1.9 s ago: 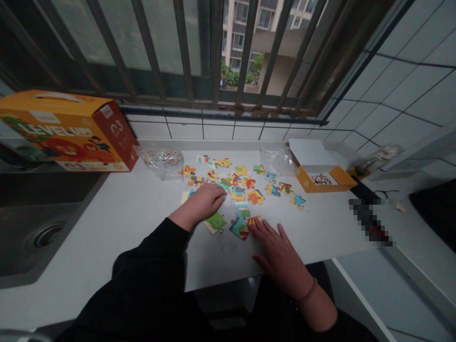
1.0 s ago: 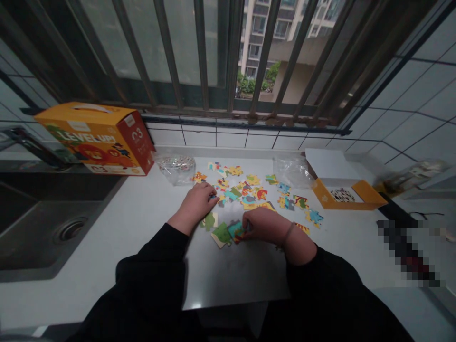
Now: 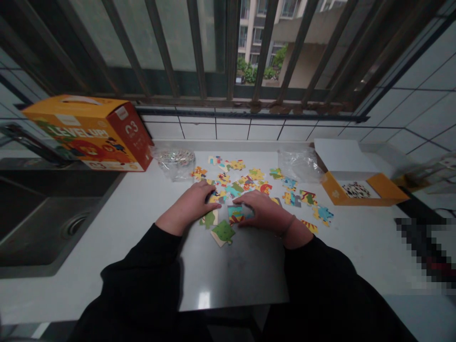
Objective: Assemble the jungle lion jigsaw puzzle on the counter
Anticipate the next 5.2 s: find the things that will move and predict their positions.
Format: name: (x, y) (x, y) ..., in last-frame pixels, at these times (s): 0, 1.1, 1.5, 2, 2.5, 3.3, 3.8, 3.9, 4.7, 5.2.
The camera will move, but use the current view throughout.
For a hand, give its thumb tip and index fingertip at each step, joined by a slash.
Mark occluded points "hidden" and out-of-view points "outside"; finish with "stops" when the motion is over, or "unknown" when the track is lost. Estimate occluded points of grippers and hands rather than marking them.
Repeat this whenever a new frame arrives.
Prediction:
teal puzzle piece with red plant: (237, 215) (242, 206) (241, 207) (232, 215) (218, 197) (239, 217) (236, 238) (229, 235) (231, 229) (231, 230)
teal puzzle piece with green bush: (234, 190) (234, 190) (234, 190) (233, 191) (232, 191) (255, 188) (247, 205) (249, 208) (249, 219) (246, 227)
left hand: (219, 205)/(217, 192) (212, 201)/(206, 206) (218, 215)/(209, 217) (233, 211)/(230, 207) (216, 190)/(213, 186) (238, 211)/(236, 212) (232, 230)/(229, 235) (226, 228)/(220, 232) (226, 222)/(222, 221) (226, 228)/(225, 224)
right hand: (238, 225)/(233, 203) (239, 213)/(238, 191) (239, 214)/(237, 191) (232, 224)/(226, 199) (240, 198)/(231, 187) (253, 183)/(257, 184) (247, 199)/(249, 200) (249, 203)/(252, 204) (248, 222)/(249, 217) (247, 224)/(250, 220)

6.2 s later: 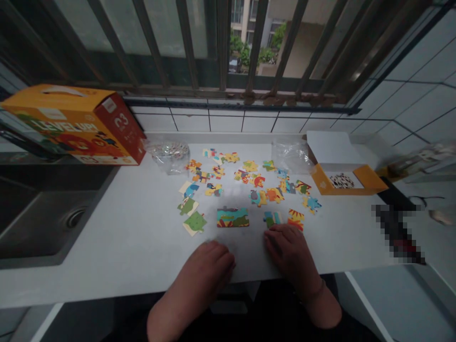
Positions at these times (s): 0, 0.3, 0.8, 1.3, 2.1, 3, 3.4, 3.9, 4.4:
green and yellow puzzle piece: (269, 165) (269, 165) (269, 165) (269, 165) (265, 167) (241, 217) stops
left hand: (232, 268)/(230, 275) (195, 232)/(186, 222) (194, 219)/(194, 208) (220, 222)/(228, 223) (215, 224)/(224, 223) (216, 224)/(225, 223) (221, 226)/(232, 217) (229, 229)/(235, 221) (227, 232)/(238, 222)
right hand: (268, 238)/(264, 234) (249, 244)/(245, 244) (245, 242)/(242, 243) (245, 239)/(243, 242) (270, 172)/(265, 165) (248, 227)/(235, 217) (246, 225)/(235, 217) (255, 172)/(249, 166) (262, 172)/(256, 161)

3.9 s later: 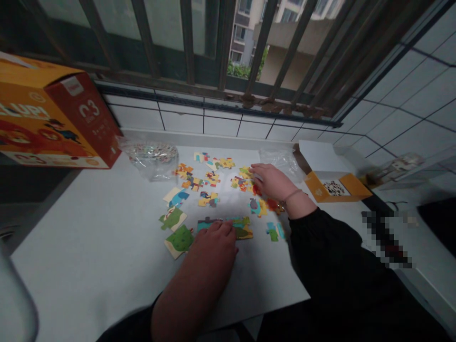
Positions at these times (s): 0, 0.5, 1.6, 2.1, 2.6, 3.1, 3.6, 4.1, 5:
green and blue striped edge puzzle piece: (275, 231) (275, 231) (275, 231) (272, 230) (327, 220) (331, 221) stops
red and yellow striped puzzle piece: (298, 229) (298, 229) (298, 229) (298, 229) (298, 229) (298, 229) (298, 229) (298, 229) (288, 231)
yellow puzzle piece with green markings: (247, 173) (258, 173) (265, 237) stops
orange lion body puzzle piece: (274, 204) (274, 204) (274, 204) (274, 204) (274, 204) (275, 204) (279, 201) (286, 200) (286, 200)
left hand: (231, 246)/(236, 235) (230, 250)/(241, 237) (235, 249)/(241, 244) (227, 245)/(235, 251) (228, 248)/(232, 255) (227, 247)/(231, 255) (228, 248)/(232, 253) stops
right hand: (256, 179)/(249, 173) (263, 179)/(257, 168) (299, 221)/(290, 211) (277, 241)/(273, 221) (323, 223)/(331, 220) (279, 211)/(271, 197) (278, 209)/(284, 211) (314, 213)/(313, 216) (291, 237)/(293, 221)

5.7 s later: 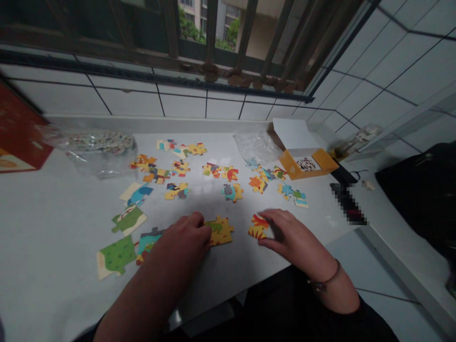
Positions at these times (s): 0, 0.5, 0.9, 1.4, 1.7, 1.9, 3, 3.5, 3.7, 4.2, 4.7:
red and yellow striped puzzle piece: (259, 227) (239, 228) (238, 227) (240, 230) (240, 230) (240, 230) hidden hidden hidden hidden hidden
orange lion body puzzle piece: (258, 183) (258, 183) (258, 183) (258, 182) (259, 203) (258, 224) (257, 232) stops
red lion face puzzle piece: (231, 174) (231, 174) (231, 174) (231, 174) (231, 174) (231, 174) (231, 173) (246, 176) (235, 198) (237, 212) (238, 215)
left hand: (201, 238)/(207, 245) (202, 238)/(210, 240) (207, 241)/(219, 237) (224, 248)/(239, 240) (224, 247)/(237, 242) (225, 247)/(237, 243) (240, 264)/(245, 233) (241, 266)/(246, 237) (243, 269)/(248, 244) (236, 252)/(248, 243) (235, 250)/(248, 241)
right hand: (262, 240)/(260, 216) (247, 241)/(233, 232) (244, 240)/(234, 237) (255, 188)/(256, 176) (256, 203)/(260, 200) (257, 214)/(262, 222) (232, 176)/(233, 166) (244, 177)/(250, 181) (233, 195)/(236, 199) (236, 215)/(235, 204) (237, 217)/(243, 208)

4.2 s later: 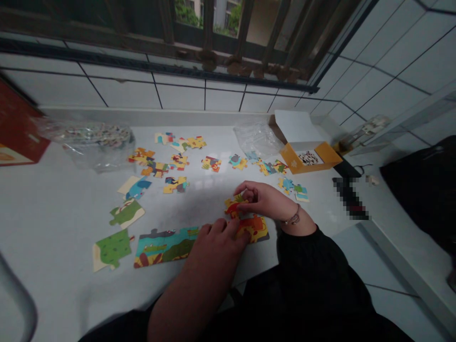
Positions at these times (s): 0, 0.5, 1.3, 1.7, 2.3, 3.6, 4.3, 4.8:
yellow puzzle piece with red mane patch: (211, 163) (211, 163) (212, 167) (248, 184) (254, 206) (253, 201) hidden hidden
yellow puzzle piece with dark blue figure: (175, 184) (175, 184) (175, 184) (175, 184) (175, 184) (175, 184) (176, 186) (188, 189)
left hand: (234, 245)/(247, 237) (233, 243)/(247, 235) (236, 244)/(245, 238) (238, 246)/(247, 237) (236, 248)/(248, 236) (241, 236)/(248, 221) (244, 257)/(258, 237) (242, 256)/(255, 237)
right hand: (235, 209)/(234, 198) (236, 211)/(242, 203) (213, 175)/(212, 156) (247, 182)/(254, 180) (256, 205)/(260, 204) (256, 210)/(248, 207) (181, 195)/(181, 185) (189, 194)/(185, 183)

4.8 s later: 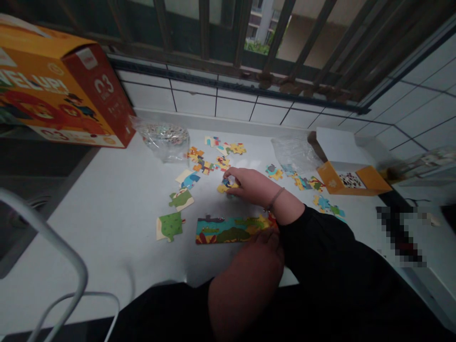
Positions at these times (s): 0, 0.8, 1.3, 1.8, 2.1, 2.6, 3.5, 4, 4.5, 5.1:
yellow puzzle piece with dark blue figure: (228, 186) (245, 204) stops
yellow puzzle piece with red and white figure: (224, 163) (224, 163) (224, 163) (224, 163) (224, 163) (224, 163) (231, 181) stops
yellow spotted puzzle piece: (237, 149) (237, 149) (237, 149) (237, 149) (237, 149) (237, 149) (237, 149) (241, 151) (263, 195) (261, 202)
left hand: (276, 258)/(288, 244) (275, 256)/(283, 248) (268, 251)/(280, 244) (182, 205)/(177, 194) (181, 206)/(184, 197) (191, 208)/(192, 199) (190, 213)/(195, 207) stops
right hand: (229, 191)/(226, 181) (242, 212)/(241, 200) (243, 212)/(240, 203) (245, 202)/(246, 198) (264, 177)/(264, 183) (276, 166)/(275, 173) (226, 172)/(233, 165) (241, 157)/(237, 140) (258, 200)/(255, 194) (255, 205)/(252, 197)

